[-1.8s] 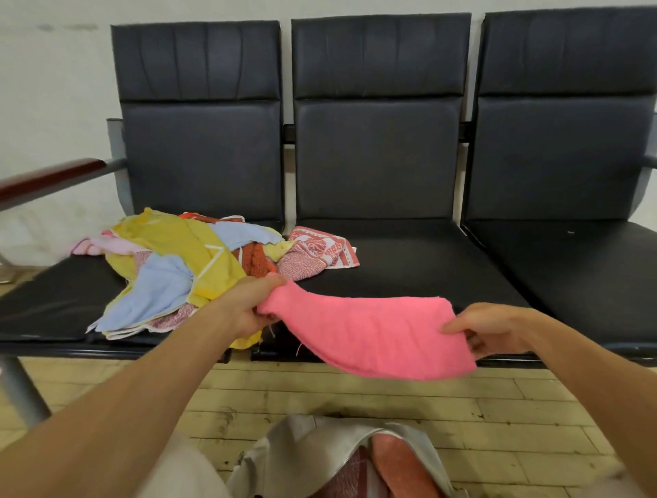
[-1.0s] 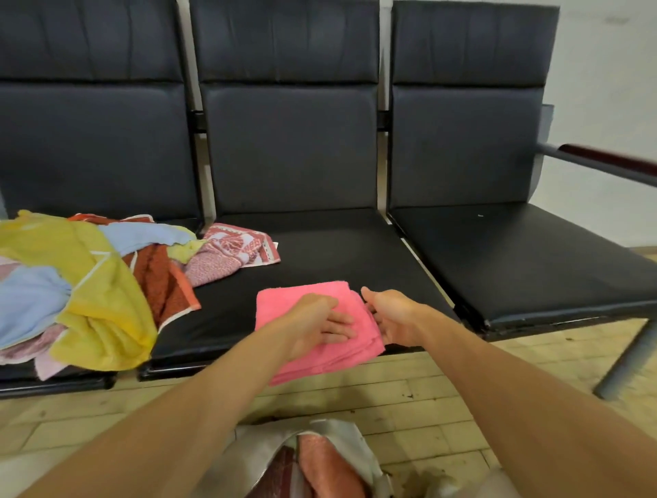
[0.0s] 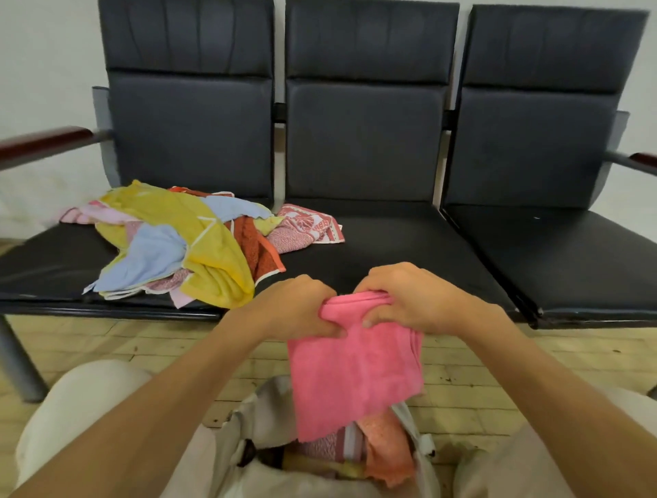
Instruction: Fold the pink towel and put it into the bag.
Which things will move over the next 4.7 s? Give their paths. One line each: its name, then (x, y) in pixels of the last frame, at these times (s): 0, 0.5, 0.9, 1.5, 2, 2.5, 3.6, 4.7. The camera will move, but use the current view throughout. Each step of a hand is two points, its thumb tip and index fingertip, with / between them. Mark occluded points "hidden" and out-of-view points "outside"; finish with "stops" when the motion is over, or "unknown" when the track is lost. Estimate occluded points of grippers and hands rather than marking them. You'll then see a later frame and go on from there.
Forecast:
pink towel: (354, 365) (370, 313) (364, 313) (378, 304) (377, 298) (378, 307) (379, 293) (376, 270)
left hand: (347, 330)/(329, 320) (351, 276)/(334, 265) (319, 257)/(327, 241) (319, 283)/(344, 267) (335, 271)/(332, 213) (344, 286)/(343, 284) (337, 254)/(351, 246) (337, 259)/(339, 228)
right hand: (357, 321)/(349, 300) (410, 285)/(406, 276) (400, 258)/(385, 238) (431, 269)/(408, 263) (418, 248)/(405, 219) (413, 281)/(400, 261) (414, 236)/(401, 245) (407, 262)/(407, 231)

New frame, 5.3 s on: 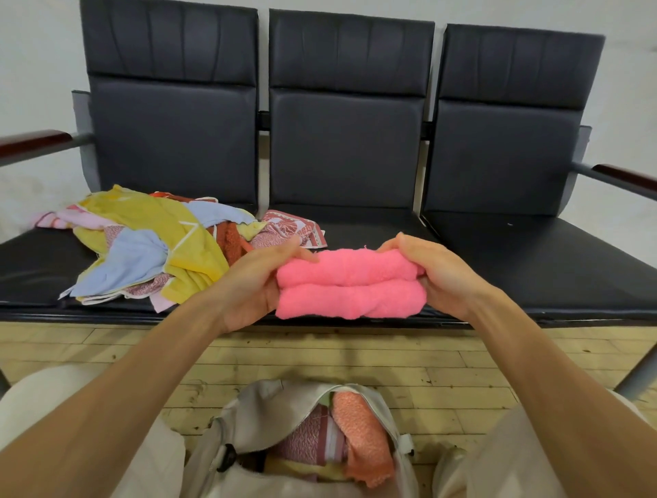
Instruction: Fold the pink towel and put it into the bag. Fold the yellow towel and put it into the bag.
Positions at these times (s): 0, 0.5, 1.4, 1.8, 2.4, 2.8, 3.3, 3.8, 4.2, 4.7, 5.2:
pink towel: (351, 284) (354, 320) (350, 355) (355, 396) (344, 453) (263, 449) (272, 465) stops
yellow towel: (172, 233) (172, 233) (172, 233) (172, 233) (172, 233) (172, 233) (172, 233) (172, 233) (188, 243) (198, 244) (262, 257)
off-white bag: (306, 447) (306, 447) (306, 447) (306, 447) (313, 458) (301, 462) (297, 480) (305, 441) stops
left hand: (301, 239)/(318, 260) (324, 323)/(346, 284) (331, 378)/(337, 362) (337, 421)/(337, 396) (282, 398)/(291, 384) (283, 393)/(284, 398) (282, 399)/(289, 385) (237, 309)/(248, 299) (139, 284)/(139, 275) (163, 259)/(171, 258) (242, 237)/(233, 241)
right hand: (395, 238)/(375, 256) (377, 352)/(353, 320) (363, 377)/(360, 351) (381, 420)/(368, 397) (358, 464)/(357, 433) (272, 452)/(290, 430) (297, 468)/(294, 444) (292, 320)/(285, 318) (204, 275)/(217, 259) (219, 233)/(216, 233) (330, 240)/(321, 239)

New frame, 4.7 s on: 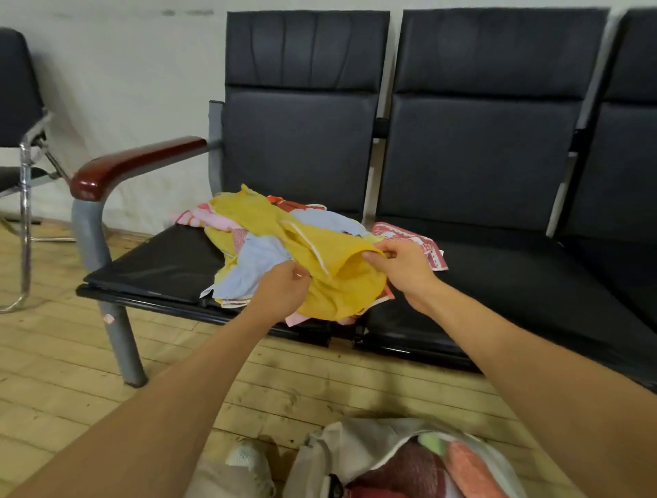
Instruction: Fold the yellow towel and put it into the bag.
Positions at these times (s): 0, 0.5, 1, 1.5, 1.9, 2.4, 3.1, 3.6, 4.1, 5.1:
yellow towel: (313, 255) (382, 275) (398, 303) (383, 308) (389, 309) (425, 331) (409, 359) (434, 371) (467, 380) (519, 285)
left hand: (305, 274)/(309, 272) (382, 258)/(366, 260) (392, 276)/(353, 294) (403, 318)/(409, 307) (406, 325)/(408, 316) (414, 327)/(427, 336) (431, 329)/(418, 327) (422, 316)/(418, 318) (442, 292)/(436, 294) (466, 25)/(452, 32)
right hand: (362, 252)/(362, 253) (515, 279)/(491, 273) (573, 308)/(573, 336) (460, 324)/(461, 312) (474, 301)/(465, 300) (594, 334)/(575, 330) (476, 367)/(469, 373) (534, 351)/(534, 359) (609, 307)/(579, 302) outside

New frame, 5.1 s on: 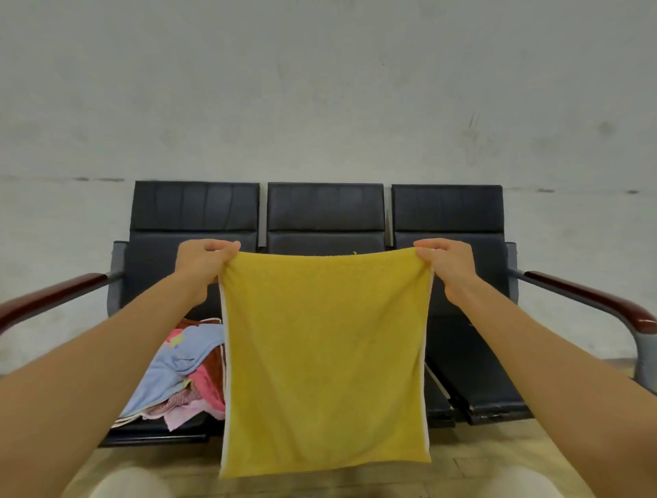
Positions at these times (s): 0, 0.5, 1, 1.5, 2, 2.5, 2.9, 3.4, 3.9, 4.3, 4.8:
yellow towel: (325, 359) (318, 334) (329, 369) (332, 407) (313, 401) (322, 395) (319, 400) (319, 406) (310, 408) (338, 408) (334, 404)
left hand: (237, 246)/(234, 246) (234, 250)/(230, 249) (253, 290)/(247, 297) (281, 375)/(277, 379) (269, 396)/(268, 394) (267, 378)/(265, 379) (263, 389)/(260, 401) (262, 404)/(251, 408) (254, 368)/(247, 373) (333, 361)/(330, 359) (330, 387)/(335, 379)
right hand: (419, 252)/(415, 243) (410, 254)/(413, 251) (398, 290)/(400, 286) (385, 374)/(382, 383) (367, 388)/(361, 384) (393, 368)/(386, 371) (394, 387)/(394, 394) (375, 393)/(389, 386) (358, 387)/(365, 391) (367, 390)/(361, 398) (342, 392)/(343, 389)

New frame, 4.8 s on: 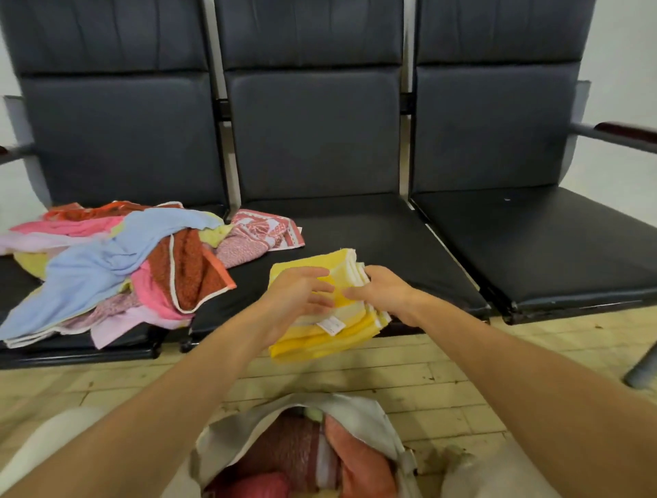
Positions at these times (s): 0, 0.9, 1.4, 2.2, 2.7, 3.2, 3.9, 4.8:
yellow towel: (326, 308) (289, 399) (305, 351) (312, 364) (307, 347) (276, 352) (310, 336) (298, 311)
left hand: (319, 288)/(327, 276) (282, 362)/(253, 343) (264, 294)/(281, 274) (244, 303)/(264, 290) (260, 291)/(277, 259) (247, 323)/(264, 300) (261, 289)/(272, 265) (253, 272)/(278, 264)
right hand: (337, 292)/(340, 288) (325, 358)/(310, 335) (363, 275)/(345, 262) (373, 277)/(364, 275) (360, 259)/(347, 239) (350, 311)/(350, 316) (368, 274)/(356, 247) (356, 269)/(349, 246)

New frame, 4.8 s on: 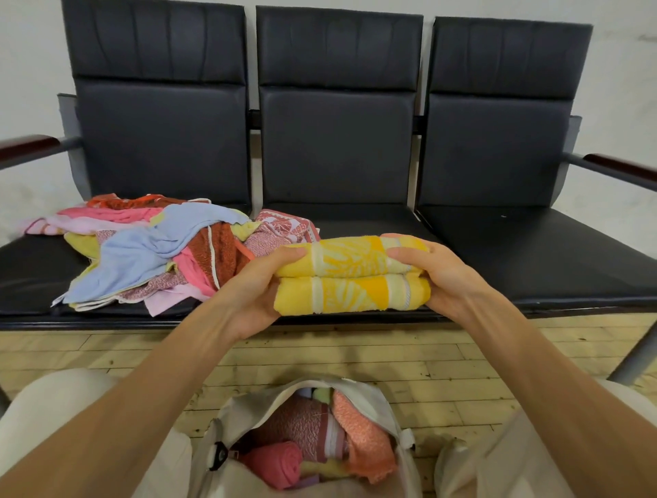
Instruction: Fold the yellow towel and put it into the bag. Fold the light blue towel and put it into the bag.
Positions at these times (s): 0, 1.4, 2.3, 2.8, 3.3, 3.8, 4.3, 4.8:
yellow towel: (352, 275) (331, 328) (335, 420) (286, 423) (268, 425) (267, 439) stops
off-white bag: (306, 447) (306, 447) (301, 478) (300, 473) (299, 471) (274, 446) stops
left hand: (308, 251)/(322, 249) (323, 349)/(317, 313) (267, 437)/(280, 385) (268, 385)/(267, 385) (275, 384)/(277, 378) (268, 358)/(275, 349) (128, 285)/(135, 271) (94, 293)/(94, 294)
right hand: (386, 254)/(377, 239) (335, 350)/(337, 325) (363, 434)/(354, 407) (299, 430)/(316, 413) (253, 442)/(293, 419) (314, 362)/(304, 363) (212, 280)/(208, 278) (181, 285)/(174, 282)

